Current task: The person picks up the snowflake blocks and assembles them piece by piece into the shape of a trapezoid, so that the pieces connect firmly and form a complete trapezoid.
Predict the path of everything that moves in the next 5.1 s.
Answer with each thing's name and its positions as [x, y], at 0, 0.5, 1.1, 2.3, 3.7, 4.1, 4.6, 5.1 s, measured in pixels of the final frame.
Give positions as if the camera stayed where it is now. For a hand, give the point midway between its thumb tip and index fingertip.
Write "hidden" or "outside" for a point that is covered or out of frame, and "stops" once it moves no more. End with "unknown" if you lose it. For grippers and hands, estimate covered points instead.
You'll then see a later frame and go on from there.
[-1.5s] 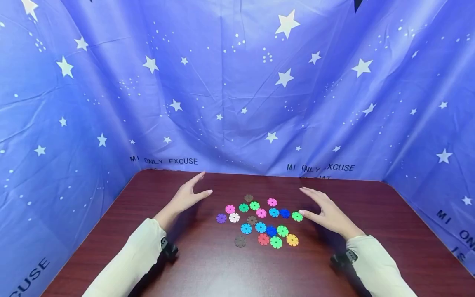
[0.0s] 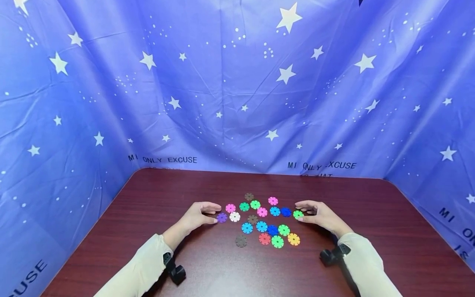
purple snowflake block: [222, 218] [222, 218] [222, 218] [220, 216] [255, 205] [260, 204] stops
light green snowflake block: [298, 214] [298, 214] [300, 218] [301, 215] [273, 207] [272, 205] [270, 205] [268, 204]
left hand: [221, 216] [223, 218] [225, 219] [225, 216] [256, 203] [260, 201] stops
right hand: [301, 213] [300, 215] [301, 220] [304, 213] [278, 208] [276, 205] stops

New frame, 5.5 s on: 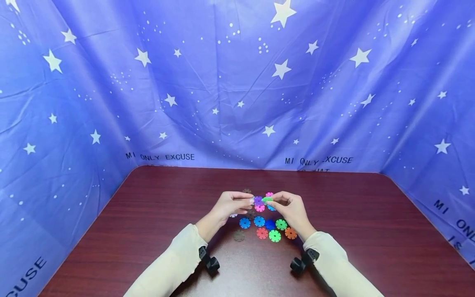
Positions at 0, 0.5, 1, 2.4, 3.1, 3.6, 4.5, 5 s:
pink snowflake block: [229, 204] [229, 204] [229, 204] [229, 206] [243, 195] [249, 196] stops
left hand: [256, 200] [234, 205] [231, 205] [234, 209] [248, 194] [254, 196] stops

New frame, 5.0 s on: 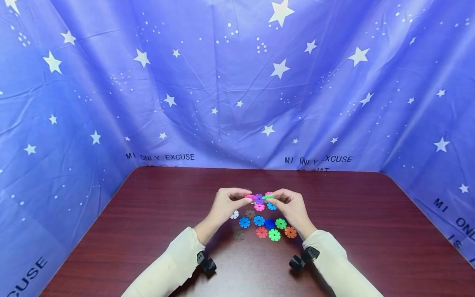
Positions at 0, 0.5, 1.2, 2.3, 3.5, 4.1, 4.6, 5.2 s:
light green snowflake block: [268, 197] [270, 196] [270, 198] [270, 197] [271, 196] [274, 195] [275, 195] [280, 203]
pink snowflake block: [250, 197] [252, 197] [251, 199] [252, 198] [254, 197] [256, 195] [257, 195] [263, 200]
white snowflake block: [235, 214] [235, 214] [234, 213] [234, 205] [244, 197] [247, 195] [248, 197] [253, 200]
left hand: [254, 198] [239, 206] [238, 213] [238, 205] [247, 196] [251, 195] stops

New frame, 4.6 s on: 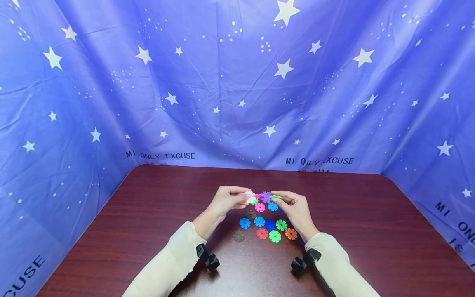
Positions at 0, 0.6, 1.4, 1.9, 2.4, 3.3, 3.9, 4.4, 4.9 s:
light green snowflake block: [276, 196] [282, 204] [285, 203] [286, 203] [286, 204] [287, 203] [286, 204] [285, 205] [285, 209]
pink snowflake block: [258, 196] [265, 201] [267, 200] stops
white snowflake block: [250, 198] [255, 201] [259, 200] stops
emerald green snowflake block: [243, 202] [243, 202] [243, 202] [243, 201] [243, 203] [246, 197] [249, 195] [251, 197] [253, 197]
left hand: [253, 195] [254, 198] [246, 202] [246, 201] [247, 204] [248, 199] [252, 196] [255, 197] [256, 197]

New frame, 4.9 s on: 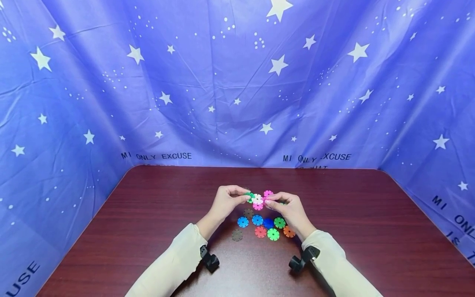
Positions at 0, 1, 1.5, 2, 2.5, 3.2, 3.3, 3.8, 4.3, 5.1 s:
light green snowflake block: [282, 207] [282, 214] [281, 215] [280, 217] [280, 217] [280, 217] [280, 217] [280, 216] [278, 222] [280, 236]
pink snowflake block: [266, 200] [268, 206] [267, 207] [267, 208] [267, 208] [267, 208] [267, 208] [267, 206] [265, 210] [272, 218]
white snowflake block: [258, 200] [260, 201] [259, 202] [259, 203] [259, 202] [260, 201] [260, 201] [260, 199] [260, 203] [267, 210]
emerald green snowflake block: [250, 196] [252, 198] [251, 199] [250, 199] [251, 198] [252, 197] [252, 197] [253, 195] [254, 197] [263, 203]
brown snowflake block: [237, 234] [237, 234] [237, 234] [236, 235] [234, 225] [238, 197] [239, 197] [242, 196] [245, 196] [253, 201]
left hand: [253, 196] [242, 223] [241, 235] [241, 238] [239, 228] [242, 200] [243, 200] [245, 198] [248, 199] [258, 202]

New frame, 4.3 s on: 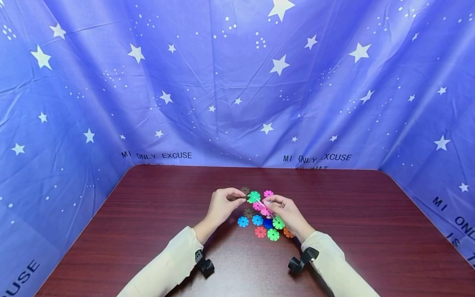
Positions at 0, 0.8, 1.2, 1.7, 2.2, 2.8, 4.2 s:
light green snowflake block: [278, 222] [281, 236] stops
pink snowflake block: [266, 210] [272, 219] [272, 220] stops
white snowflake block: [260, 203] [267, 210] stops
emerald green snowflake block: [255, 197] [263, 203] stops
brown snowflake block: [246, 196] [253, 201] [254, 202] stops
sky blue snowflake block: [243, 222] [243, 222] [243, 222] [243, 222] [243, 222] [244, 222] [243, 203]
left hand: [249, 199] [258, 202] [259, 204] [258, 206] [248, 218] [246, 222] [245, 202]

